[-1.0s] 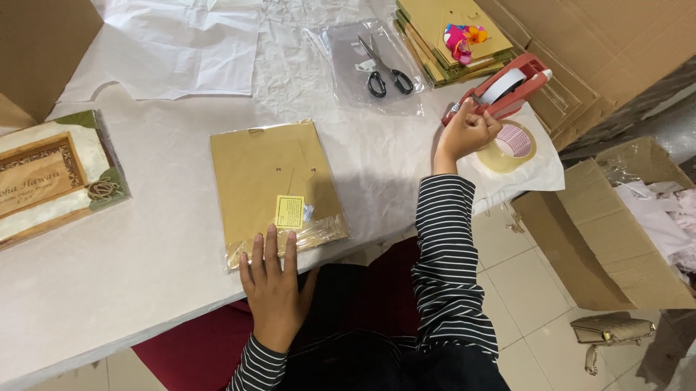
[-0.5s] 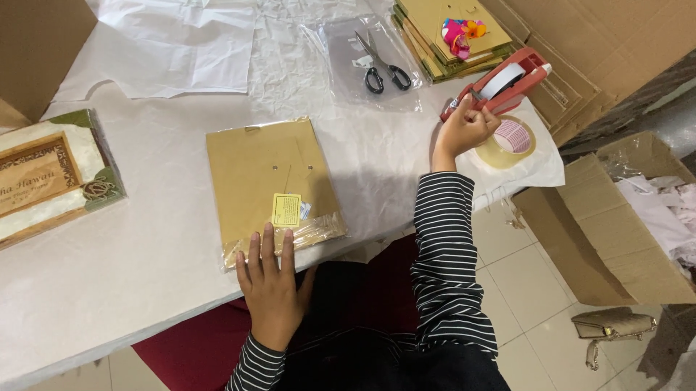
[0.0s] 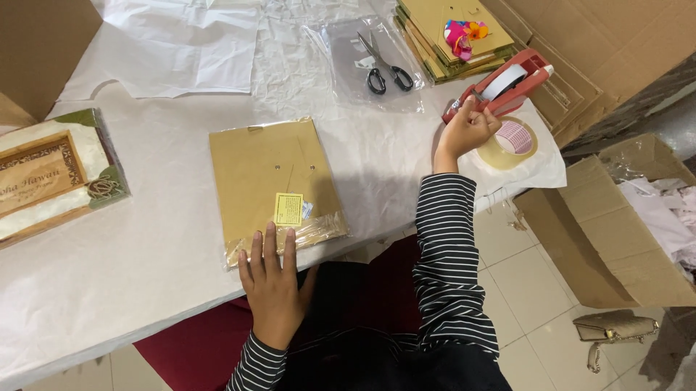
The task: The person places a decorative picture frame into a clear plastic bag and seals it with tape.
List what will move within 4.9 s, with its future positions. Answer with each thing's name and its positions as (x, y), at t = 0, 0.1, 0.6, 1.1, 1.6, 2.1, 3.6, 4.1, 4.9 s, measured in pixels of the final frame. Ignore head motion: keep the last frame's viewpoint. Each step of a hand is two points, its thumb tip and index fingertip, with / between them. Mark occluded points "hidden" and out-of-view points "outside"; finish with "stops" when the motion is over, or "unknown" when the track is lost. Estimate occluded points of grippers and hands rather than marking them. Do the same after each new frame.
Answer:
strip of clear tape: hidden hidden hidden hidden hidden (470, 105) (282, 222) stops
left hand: (317, 263)/(290, 231) (317, 264)/(290, 231) (318, 265)/(291, 230) (319, 264)/(290, 232) (318, 265)/(290, 231) (318, 265)/(290, 231) (306, 268)/(285, 236) stops
right hand: (474, 98)/(461, 117) (475, 99)/(473, 106) (476, 99)/(466, 113) (476, 101)/(466, 110) (479, 103)/(464, 115) (477, 102)/(469, 108) (283, 223)/(301, 226) (277, 228)/(291, 233) (289, 222)/(302, 224)

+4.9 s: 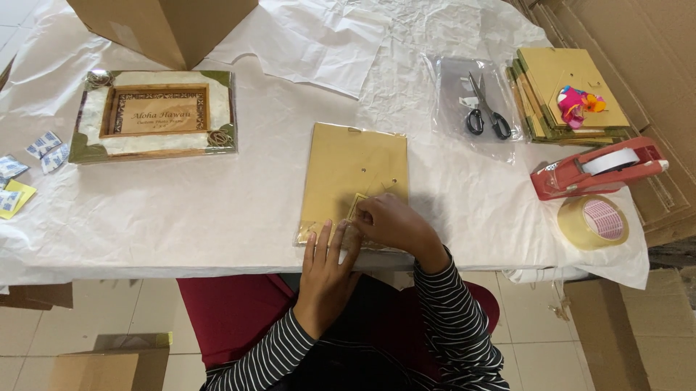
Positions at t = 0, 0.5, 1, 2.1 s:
right hand: (360, 220)/(372, 226) (355, 228)/(369, 224) (366, 230)/(381, 214) (376, 225)/(403, 207)

